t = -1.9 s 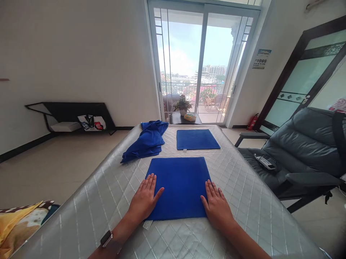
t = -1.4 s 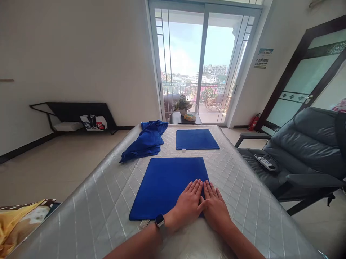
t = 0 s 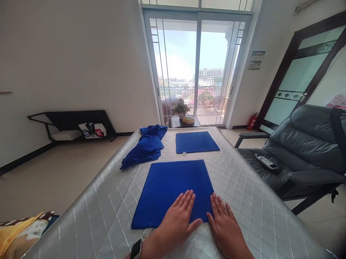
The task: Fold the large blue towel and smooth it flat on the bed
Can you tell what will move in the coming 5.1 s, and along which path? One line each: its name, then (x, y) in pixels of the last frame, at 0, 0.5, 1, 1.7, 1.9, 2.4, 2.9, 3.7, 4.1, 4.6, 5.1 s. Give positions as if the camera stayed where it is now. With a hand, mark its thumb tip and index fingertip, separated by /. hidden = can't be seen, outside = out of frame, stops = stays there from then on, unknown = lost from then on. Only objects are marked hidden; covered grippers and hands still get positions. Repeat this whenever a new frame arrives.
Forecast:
left hand: (197, 221)/(196, 195) (187, 217)/(189, 195) (149, 224)/(147, 205) (149, 226)/(147, 206) (150, 224)/(148, 205) (216, 217)/(215, 194) (162, 220)/(160, 199) (160, 219)/(156, 197) (215, 201)/(211, 181) (167, 196)/(163, 181) (158, 198)/(152, 183)
right hand: (207, 214)/(210, 198) (206, 214)/(209, 198) (207, 214)/(210, 199) (207, 215)/(209, 199) (206, 215)/(208, 199) (208, 215)/(209, 200) (207, 215)/(210, 198) (199, 190)/(203, 178) (205, 195)/(201, 182) (202, 191)/(204, 179) (198, 180)/(202, 170)

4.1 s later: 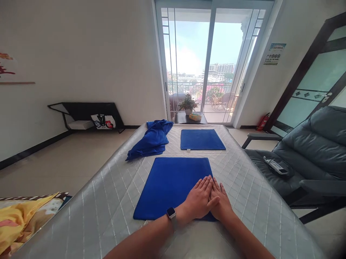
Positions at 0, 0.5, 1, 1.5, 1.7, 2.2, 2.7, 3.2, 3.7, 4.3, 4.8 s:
left hand: (217, 201)/(215, 180) (169, 191)/(166, 175) (160, 191)/(155, 176) (172, 189)/(168, 174) (207, 191)/(203, 174) (183, 176)/(177, 166) (166, 176)/(158, 166) (165, 176)/(158, 166) (197, 177)/(193, 165) (179, 166)/(174, 158) (166, 165)/(159, 158)
right hand: (207, 194)/(204, 180) (204, 189)/(207, 177) (202, 178)/(205, 168) (202, 175)/(206, 166) (204, 177)/(205, 167) (203, 176)/(206, 166) (203, 175)/(206, 165) (201, 166)/(205, 158) stops

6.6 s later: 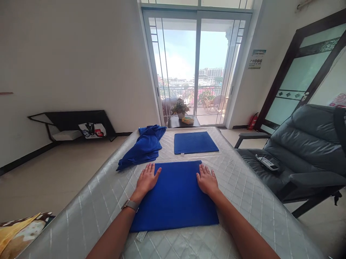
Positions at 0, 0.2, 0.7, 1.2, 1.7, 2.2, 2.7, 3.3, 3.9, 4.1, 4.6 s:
left hand: (162, 170)/(155, 164) (160, 170)/(152, 165) (160, 171)/(153, 164) (204, 171)/(202, 163) (174, 170)/(169, 163) (160, 171)/(153, 164) (160, 171)/(153, 164) (198, 181)/(196, 169) (166, 181)/(159, 172) (158, 183)/(150, 174) (158, 183)/(150, 173)
right hand: (198, 174)/(200, 165) (198, 173)/(200, 165) (195, 169)/(199, 161) (197, 172)/(198, 162) (195, 169)/(199, 162) (195, 170)/(199, 161) (197, 176)/(200, 167) (199, 179)/(201, 169) (199, 178)/(201, 169) (199, 178)/(201, 169) (198, 189)/(201, 177)

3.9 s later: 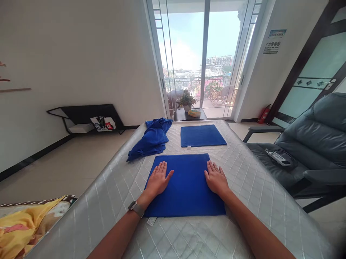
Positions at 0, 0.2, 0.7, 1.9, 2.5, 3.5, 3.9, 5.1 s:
left hand: (173, 172)/(166, 163) (166, 175)/(158, 165) (165, 174)/(157, 164) (161, 193)/(154, 178) (202, 207)/(200, 185) (152, 209)/(149, 192) (161, 200)/(155, 187) (163, 186)/(157, 173)
right hand: (206, 171)/(208, 162) (206, 171)/(208, 162) (205, 182)/(208, 170) (206, 181)/(208, 170) (209, 204)/(211, 188) (209, 204)/(212, 188) (204, 182)/(209, 171) (205, 183)/(209, 171)

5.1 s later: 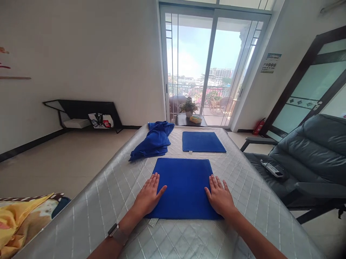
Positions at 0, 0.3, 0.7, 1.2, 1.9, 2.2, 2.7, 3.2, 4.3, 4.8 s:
left hand: (165, 188)/(159, 175) (166, 188)/(159, 175) (171, 186)/(165, 173) (207, 179)/(202, 168) (170, 174)/(162, 165) (170, 174)/(162, 165) (169, 172)/(161, 163) (211, 170)/(208, 162) (170, 165)/(162, 158) (181, 165)/(173, 157)
right hand: (206, 187)/(209, 176) (203, 175)/(207, 166) unknown

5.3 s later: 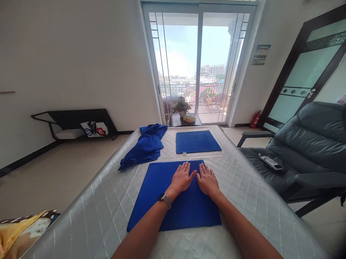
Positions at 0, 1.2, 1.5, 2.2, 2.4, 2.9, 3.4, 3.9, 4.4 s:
left hand: (194, 173)/(190, 164) (159, 173)/(151, 165) (177, 178)/(171, 166) (171, 181)/(165, 171) (159, 183)/(152, 173) (159, 183)/(151, 174) (186, 192)/(181, 176) (190, 189)/(185, 175) unknown

